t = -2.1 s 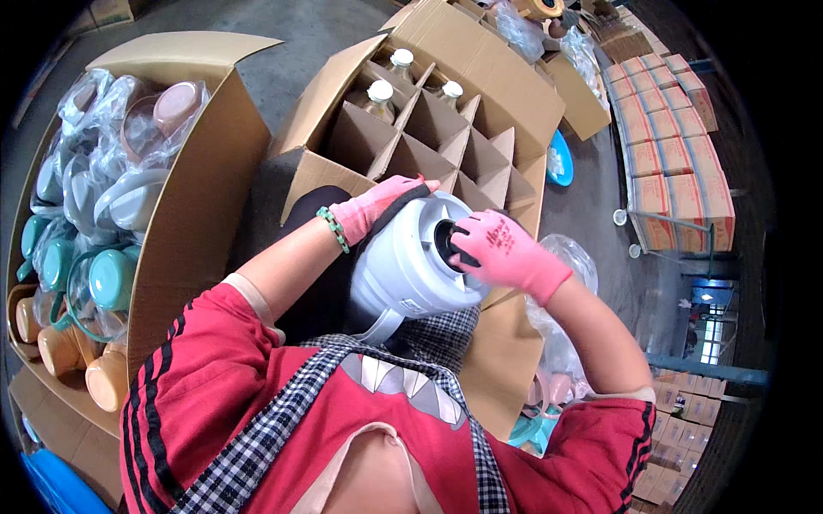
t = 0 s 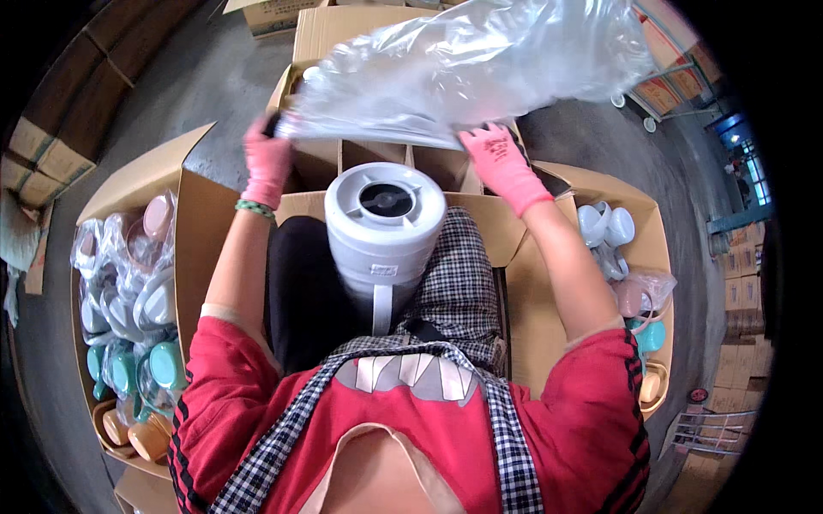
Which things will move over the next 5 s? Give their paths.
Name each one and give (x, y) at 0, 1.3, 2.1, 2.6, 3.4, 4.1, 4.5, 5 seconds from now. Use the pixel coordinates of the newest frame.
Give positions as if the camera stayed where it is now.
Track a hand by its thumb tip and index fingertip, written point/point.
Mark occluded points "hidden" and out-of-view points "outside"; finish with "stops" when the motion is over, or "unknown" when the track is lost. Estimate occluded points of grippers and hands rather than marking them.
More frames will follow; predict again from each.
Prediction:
white thermos jug: (383, 244) (383, 244) (397, 215) (530, 254) (659, 265) (655, 252) (653, 235) (653, 235)
clear plastic bag: (463, 71) (440, 100) (444, 185) (559, 239) (646, 256) (643, 255) (649, 247) (649, 247)
left hand: (296, 132)/(298, 121) (223, 227)/(265, 206) (330, 251)/(330, 213) (461, 385)/(500, 325) (378, 285)/(384, 260) (369, 289)/(375, 265) (377, 287)/(387, 265) (383, 290)/(381, 270)
right hand: (460, 170)/(454, 158) (479, 255)/(463, 214) (444, 274)/(450, 241) (502, 286)/(499, 261) (646, 282)/(653, 283) (644, 271)/(652, 271) (597, 259)/(607, 264) (457, 283)/(477, 267)

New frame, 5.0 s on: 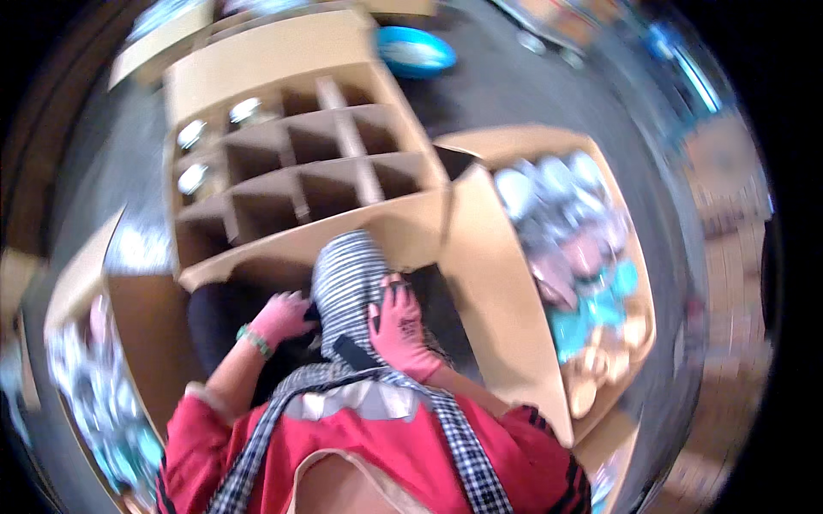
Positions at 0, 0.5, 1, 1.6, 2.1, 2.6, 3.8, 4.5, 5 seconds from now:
pink thermos jug body: (100, 324) (100, 324) (100, 324) (100, 324) (100, 324) (100, 324) (64, 371) (260, 304) (213, 368)
clear plastic bag: hidden (108, 372) (108, 372) (108, 372) (108, 372) (108, 372) (69, 454) (177, 368) (127, 425)
open cardboard box of thermos jugs: (109, 379) (109, 379) (131, 439) stops
left hand: (314, 326)/(308, 306) (257, 333)/(237, 308) (152, 334)/(130, 344) (142, 316)/(139, 315) (154, 403)/(138, 404) (125, 391)/(106, 388) (105, 351)/(91, 341) (317, 474)/(307, 424) (190, 417)/(136, 371)
right hand: (373, 305)/(389, 283) (345, 318)/(341, 280) (333, 292)/(325, 252) (263, 313)/(250, 283) (274, 309)/(265, 279) (295, 295)/(290, 265) (236, 254)/(224, 218) (423, 276)/(413, 245) (322, 390)/(266, 370)

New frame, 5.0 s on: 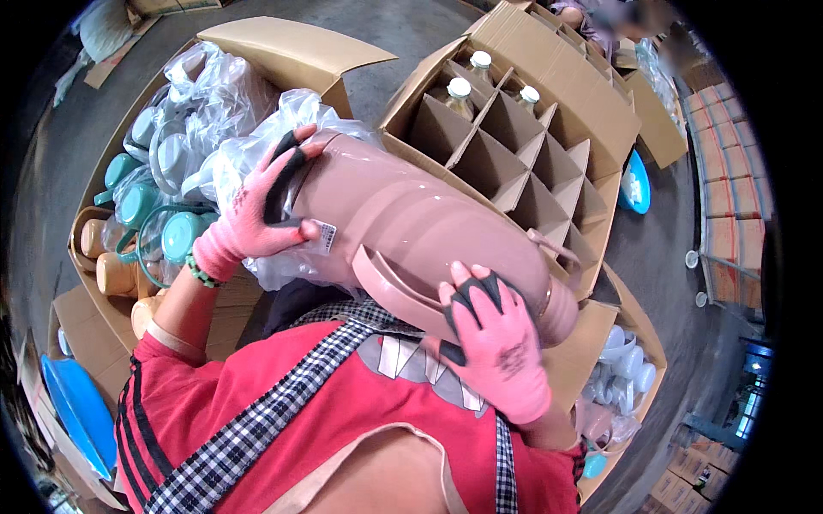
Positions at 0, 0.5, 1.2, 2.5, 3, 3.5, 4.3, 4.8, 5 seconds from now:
pink thermos jug body: (418, 238) (560, 107) (445, 192) (451, 216) (454, 248) (453, 229) stops
pink thermos base cap with black center: (306, 186) (385, 140) (467, 103) (491, 145) (510, 156) (503, 143) (476, 90) (434, 39) (414, 88)
clear plastic bag: (264, 173) (309, 183) (289, 150) stops
left hand: (320, 239)/(317, 147) (323, 228)/(324, 210) (425, 220)/(392, 144) (453, 85)/(449, 88) (512, 217)/(508, 153) (489, 142)/(477, 103) (459, 151)/(431, 98) (404, 60)/(414, 55) (387, 93)/(406, 85)
right hand: (451, 341)/(449, 288) (624, 196)/(626, 194) (423, 279)/(431, 278) (542, 183)/(545, 163) (576, 186)/(547, 177) (548, 171)/(533, 163) (463, 150)/(535, 94) (562, 90)/(526, 114) (533, 103)/(539, 114)

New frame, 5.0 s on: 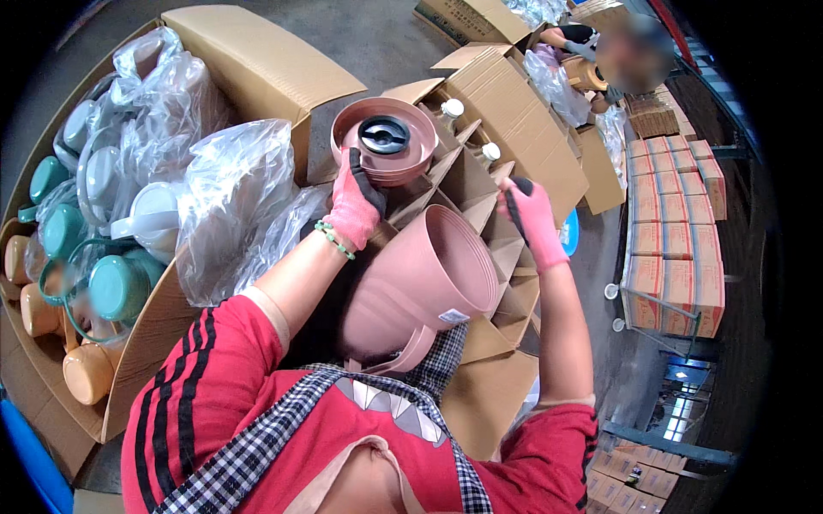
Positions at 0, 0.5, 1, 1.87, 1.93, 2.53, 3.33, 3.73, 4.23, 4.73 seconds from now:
pink thermos jug body: (411, 289) (411, 289) (411, 289) (394, 287) (391, 284) (404, 288) (424, 313) (433, 318) (428, 311) (410, 304)
pink thermos base cap with black center: (383, 139) (374, 125) (368, 117) (363, 123) (376, 131) (346, 198) (367, 208) (500, 211) (460, 229) (462, 230)
silver glass thermos liner: hidden (428, 173) (446, 139) (511, 174) (511, 180) (456, 222) (445, 250) (464, 266) hidden hidden
left hand: (354, 140)/(375, 132) (352, 147)/(351, 135) (339, 142)/(350, 134) (414, 117)/(436, 118) (430, 147)/(447, 144) (393, 158)/(436, 174) (435, 192)/(443, 171) (472, 217)/(492, 147) (456, 271)/(449, 194) (453, 268)/(448, 206)
right hand: (504, 178)/(504, 186) (404, 155)/(418, 134) (463, 135)/(480, 120) (502, 249)/(488, 222) (513, 247)/(482, 219) (462, 261)/(480, 225) (426, 254)/(430, 239) (571, 223)/(528, 190) (494, 221)/(469, 209) (502, 223)/(479, 208)

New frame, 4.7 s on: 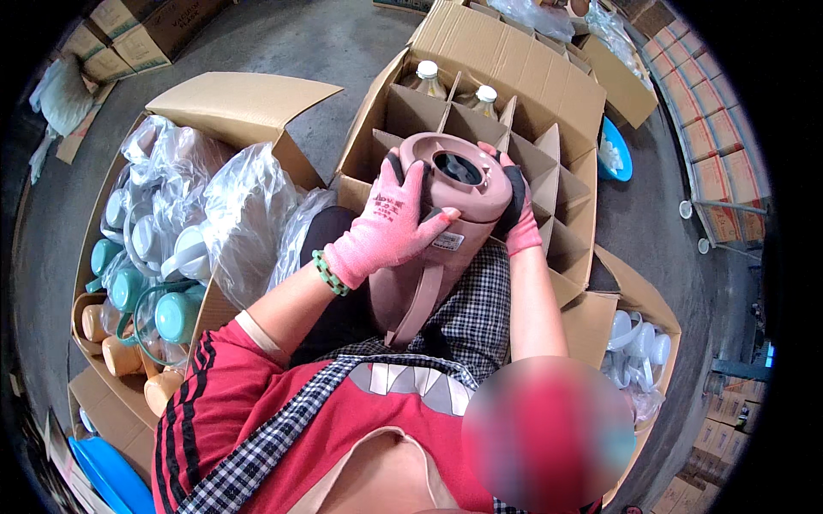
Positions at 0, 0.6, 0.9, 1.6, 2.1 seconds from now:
left hand: (448, 212)/(417, 153) (432, 158)/(414, 128) (432, 157)/(420, 144) (398, 132)/(399, 133) (438, 153)/(428, 147)
right hand: (505, 154)/(477, 148) (507, 172)/(484, 159) (506, 174)/(479, 160) (535, 167)/(504, 165) (515, 162)/(486, 164)

